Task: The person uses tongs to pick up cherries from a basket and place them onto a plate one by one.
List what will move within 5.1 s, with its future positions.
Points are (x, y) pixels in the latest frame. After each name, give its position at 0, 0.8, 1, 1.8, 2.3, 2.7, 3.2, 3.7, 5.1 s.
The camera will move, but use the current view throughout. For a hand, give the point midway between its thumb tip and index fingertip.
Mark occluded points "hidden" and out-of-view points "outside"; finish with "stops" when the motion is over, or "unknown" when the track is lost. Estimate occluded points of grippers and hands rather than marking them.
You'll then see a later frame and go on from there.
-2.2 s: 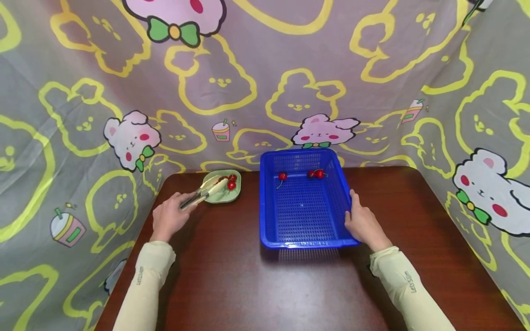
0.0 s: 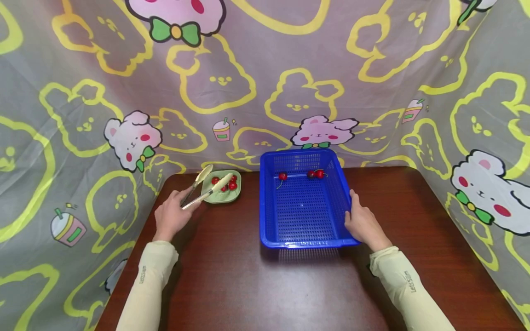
cream-tipped metal tongs: (201, 188) (225, 182) (232, 181) (261, 181) (276, 181) (285, 179) (293, 177) (295, 176) (300, 177)
left hand: (195, 195) (215, 188) (221, 187) (250, 186) (271, 183) (280, 179) (288, 177) (289, 175) (293, 177)

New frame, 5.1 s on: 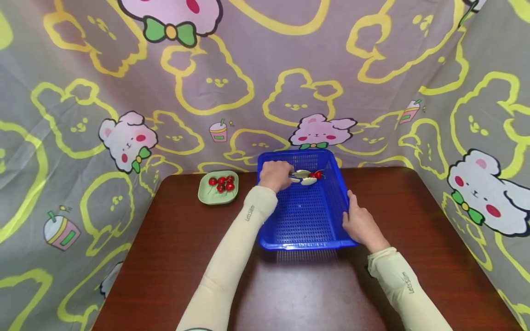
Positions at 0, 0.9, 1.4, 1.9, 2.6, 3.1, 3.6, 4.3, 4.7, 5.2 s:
cream-tipped metal tongs: (298, 177) (292, 176) (286, 179) (277, 183) (262, 187) (241, 188) (215, 188) (198, 191) (193, 195) (193, 198)
red cherry: (311, 175) (311, 172) (309, 172) (300, 174) (287, 174) (265, 173) (238, 170) (217, 176) (211, 182) (209, 185)
left hand: (291, 178) (285, 179) (279, 181) (267, 188) (252, 194) (230, 197) (205, 198) (188, 201) (184, 205) (183, 208)

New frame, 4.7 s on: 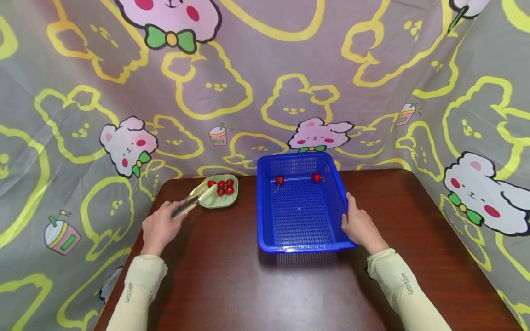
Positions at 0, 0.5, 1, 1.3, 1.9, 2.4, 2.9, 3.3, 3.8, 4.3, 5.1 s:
cream-tipped metal tongs: (193, 199) (193, 202) (194, 202) (196, 201) (192, 193) (203, 189) (225, 186) (245, 186) (268, 183) (285, 181) (294, 180)
left hand: (184, 208) (182, 211) (183, 210) (184, 209) (184, 200) (195, 196) (216, 194) (236, 192) (261, 187) (281, 182) (289, 179)

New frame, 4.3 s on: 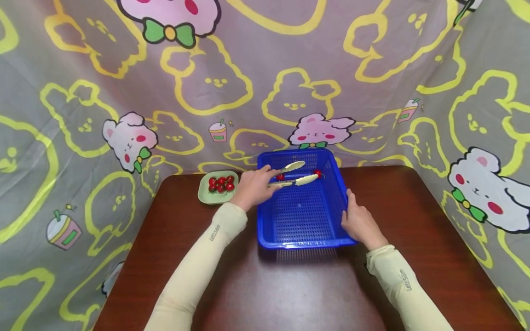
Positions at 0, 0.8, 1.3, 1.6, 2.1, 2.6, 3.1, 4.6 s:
cream-tipped metal tongs: (286, 177) (294, 176) (300, 174) (300, 175) (301, 176) (302, 175) (298, 173) (272, 172)
red cherry: (318, 174) (318, 174) (318, 174) (318, 174) (317, 175) (319, 174) (318, 171) (296, 163)
left hand: (281, 179) (289, 176) (296, 174) (296, 175) (296, 176) (296, 175) (293, 173) (262, 176)

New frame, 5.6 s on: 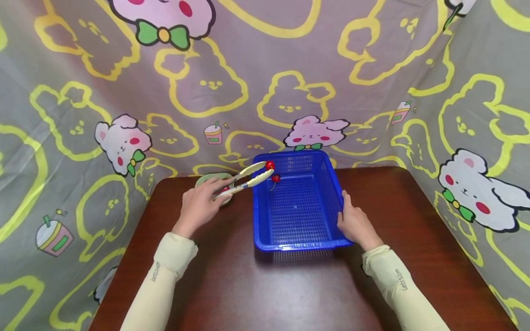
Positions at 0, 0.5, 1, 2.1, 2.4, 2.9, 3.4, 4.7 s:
cream-tipped metal tongs: (243, 180) (226, 185) (208, 193) (199, 204) (198, 205) (199, 203) (201, 202) (215, 188)
red cherry: (270, 165) (252, 167) (236, 174) (222, 190) (221, 192) (224, 194) (224, 193) hidden
left hand: (232, 189) (214, 195) (199, 202) (189, 215) (187, 215) (188, 211) (189, 209) (205, 197)

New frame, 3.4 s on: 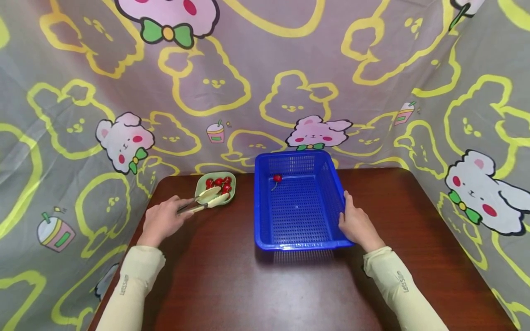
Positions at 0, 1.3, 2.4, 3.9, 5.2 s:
cream-tipped metal tongs: (203, 200) (217, 187) (241, 185) (264, 191) (282, 181)
left hand: (191, 208) (206, 195) (228, 194) (251, 200) (276, 195)

